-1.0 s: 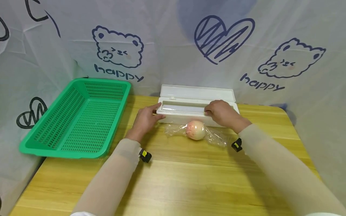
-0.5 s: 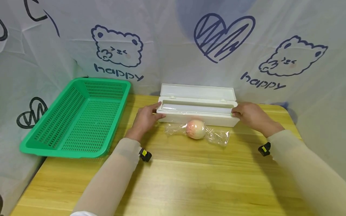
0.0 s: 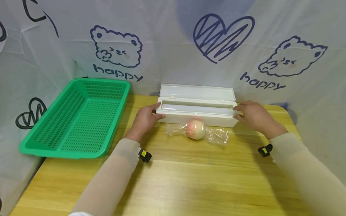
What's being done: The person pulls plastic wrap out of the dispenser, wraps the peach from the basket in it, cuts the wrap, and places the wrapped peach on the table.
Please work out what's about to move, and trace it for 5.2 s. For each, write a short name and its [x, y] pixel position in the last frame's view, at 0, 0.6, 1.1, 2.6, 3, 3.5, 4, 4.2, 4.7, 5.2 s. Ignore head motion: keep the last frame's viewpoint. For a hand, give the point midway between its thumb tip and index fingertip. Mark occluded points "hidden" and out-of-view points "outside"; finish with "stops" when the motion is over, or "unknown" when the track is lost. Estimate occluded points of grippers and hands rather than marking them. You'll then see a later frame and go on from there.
pink and yellow peach: [195, 130] [194, 129] [192, 139] [185, 140] [184, 140] [182, 140] [183, 141] [184, 139] [178, 137] [180, 133]
clear plastic wrap sheet: [208, 133] [183, 129] [195, 142] [200, 141] [200, 140] [199, 140] [200, 140] [200, 139] [195, 134] [197, 124]
left hand: [162, 108] [159, 106] [184, 132] [183, 139] [182, 139] [180, 141] [183, 141] [183, 140] [180, 136] [180, 133]
right hand: [228, 113] [193, 129] [189, 137] [203, 124] [211, 134] [215, 131] [213, 138] [214, 134] [222, 127] [215, 112]

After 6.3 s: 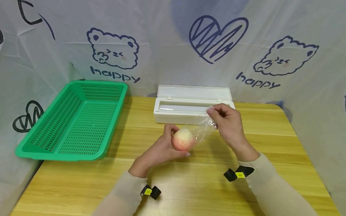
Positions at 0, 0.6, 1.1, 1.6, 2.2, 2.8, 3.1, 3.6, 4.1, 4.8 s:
pink and yellow peach: [183, 140] [182, 137] [187, 140] [187, 140] [190, 143] [189, 140] [180, 129] [185, 133] [186, 139] [182, 144]
clear plastic wrap sheet: [200, 131] [195, 124] [198, 132] [196, 134] [192, 143] [190, 140] [183, 129] [185, 133] [186, 139] [181, 144]
left hand: [182, 140] [182, 138] [187, 141] [186, 140] [190, 143] [187, 138] [181, 129] [185, 133] [188, 137] [181, 143]
right hand: [206, 111] [202, 110] [198, 116] [188, 122] [185, 128] [186, 129] [191, 114] [185, 117] [182, 124] [178, 138]

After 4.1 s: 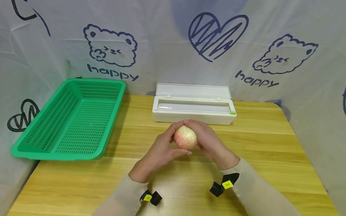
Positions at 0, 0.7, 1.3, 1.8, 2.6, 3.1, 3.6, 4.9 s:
pink and yellow peach: [185, 138] [181, 143] [195, 135] [194, 141] [184, 134] [179, 137] [180, 145] [178, 154]
clear plastic wrap sheet: [185, 138] [180, 143] [181, 132] [181, 136] [184, 123] [180, 125] [183, 130] [188, 143]
left hand: [187, 136] [180, 142] [162, 125] [161, 125] [178, 132] [176, 135] [177, 141] [178, 151]
right hand: [181, 123] [177, 137] [188, 132] [188, 140] [183, 131] [186, 125] [192, 115] [189, 113]

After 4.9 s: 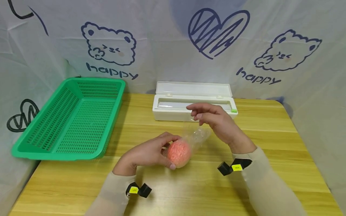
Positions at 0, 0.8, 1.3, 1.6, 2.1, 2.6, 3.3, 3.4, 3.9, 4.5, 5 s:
pink and yellow peach: [178, 153] [178, 150] [183, 152] [183, 147] [185, 146] [184, 145] [179, 131] [181, 130] [180, 134] [182, 137] [179, 131]
clear plastic wrap sheet: [189, 142] [184, 135] [185, 143] [184, 143] [185, 145] [184, 145] [179, 131] [181, 130] [180, 134] [182, 137] [179, 131]
left hand: [179, 150] [176, 147] [180, 148] [179, 145] [182, 141] [182, 141] [178, 130] [179, 130] [177, 124] [178, 126] [173, 120]
right hand: [190, 112] [183, 119] [184, 123] [182, 126] [179, 127] [176, 126] [181, 115] [181, 114] [179, 116] [178, 117] [179, 114]

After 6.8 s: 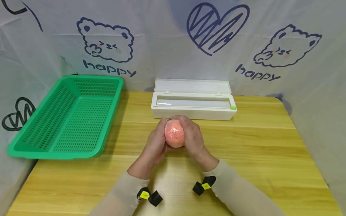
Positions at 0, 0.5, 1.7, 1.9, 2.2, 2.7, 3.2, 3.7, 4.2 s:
pink and yellow peach: [175, 133] [177, 126] [176, 130] [178, 131] [178, 133] [167, 119] [173, 124] [181, 134] [183, 133]
clear plastic wrap sheet: [175, 133] [177, 126] [176, 131] [178, 132] [178, 134] [170, 121] [175, 125] [181, 134] [184, 134]
left hand: [170, 118] [173, 117] [175, 120] [174, 120] [175, 120] [163, 111] [171, 116] [180, 124] [179, 123]
right hand: [175, 116] [180, 109] [178, 114] [180, 115] [177, 113] [181, 121] [187, 112] [180, 118] [182, 112]

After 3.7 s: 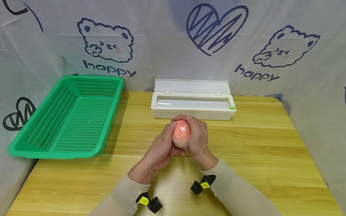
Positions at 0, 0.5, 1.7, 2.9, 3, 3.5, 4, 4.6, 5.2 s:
pink and yellow peach: [181, 134] [183, 133] [177, 123] [177, 133] [175, 135] [178, 135] stops
clear plastic wrap sheet: [181, 134] [184, 133] [179, 123] [177, 133] [175, 135] [178, 135] stops
left hand: [179, 124] [179, 123] [174, 119] [175, 119] [174, 120] [173, 122] [173, 122] [173, 125] [173, 126]
right hand: [179, 117] [182, 111] [189, 106] [176, 117] [174, 118] [175, 119] [177, 116] [178, 121] [177, 120]

